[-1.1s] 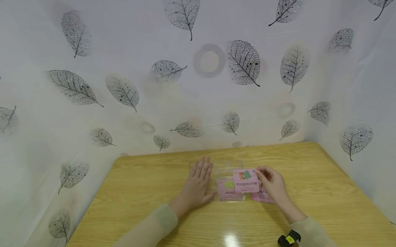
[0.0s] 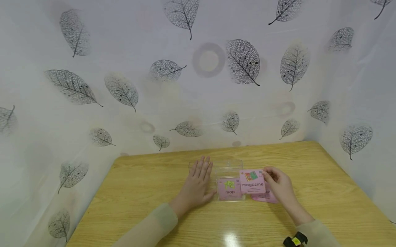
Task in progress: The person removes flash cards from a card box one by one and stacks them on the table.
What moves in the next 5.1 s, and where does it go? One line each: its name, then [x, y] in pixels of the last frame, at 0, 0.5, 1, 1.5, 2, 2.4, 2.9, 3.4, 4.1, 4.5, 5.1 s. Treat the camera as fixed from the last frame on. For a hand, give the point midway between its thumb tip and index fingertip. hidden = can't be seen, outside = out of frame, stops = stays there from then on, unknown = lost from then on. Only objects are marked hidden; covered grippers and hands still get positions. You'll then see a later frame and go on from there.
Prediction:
pink flash card reading magazine: [252, 182] [256, 182] [259, 183] [261, 183] [262, 185] [264, 187] [265, 188] [266, 189] [263, 192] stops
right hand: [263, 172] [266, 173] [270, 174] [272, 176] [274, 177] [275, 179] [277, 181] [277, 182] [279, 180] [278, 179] [276, 177]

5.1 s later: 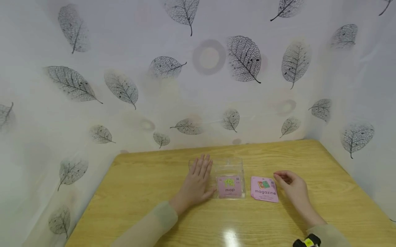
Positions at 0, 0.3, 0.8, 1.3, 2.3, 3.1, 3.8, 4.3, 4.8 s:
right hand: [276, 176] [274, 175] [271, 175] [268, 175] [256, 172] [249, 174] [246, 177] [243, 177] [241, 179]

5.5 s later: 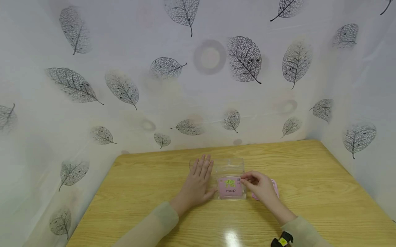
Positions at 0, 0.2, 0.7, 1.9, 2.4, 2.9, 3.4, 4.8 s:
pink flash card reading map: [231, 187] [231, 187] [231, 187] [231, 187] [232, 187] [233, 186] [234, 184] [237, 179]
right hand: [241, 179] [240, 180] [240, 181] [240, 181] [241, 180] [241, 178] [243, 177] [248, 171]

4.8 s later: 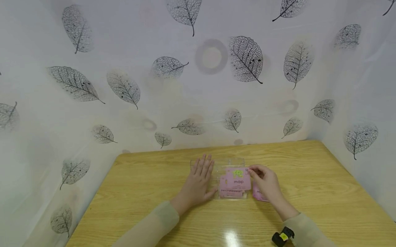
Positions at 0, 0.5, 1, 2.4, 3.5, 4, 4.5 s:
pink flash card reading map: [238, 179] [241, 179] [243, 178] [252, 179] [259, 179] [262, 180] [264, 182]
right hand: [249, 171] [251, 170] [254, 170] [262, 170] [269, 170] [273, 172] [275, 173]

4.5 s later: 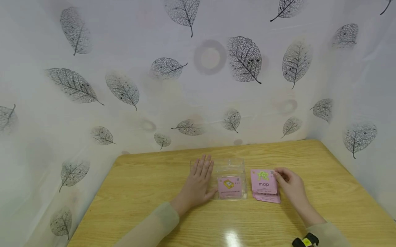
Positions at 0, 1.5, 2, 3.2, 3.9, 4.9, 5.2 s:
pink flash card reading map: [264, 182] [264, 185] [266, 185] [261, 190] stops
right hand: [275, 173] [277, 178] [278, 178] [279, 176] [276, 175] [269, 174] [267, 174]

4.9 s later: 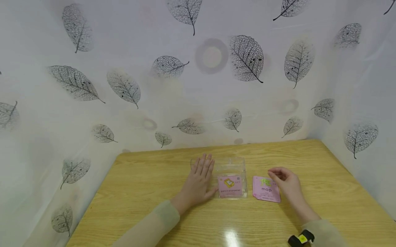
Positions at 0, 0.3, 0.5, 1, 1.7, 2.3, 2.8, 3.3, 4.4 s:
right hand: [270, 173] [267, 173] [265, 173] [260, 173] [255, 175] [251, 176] [249, 177] [247, 177] [243, 178]

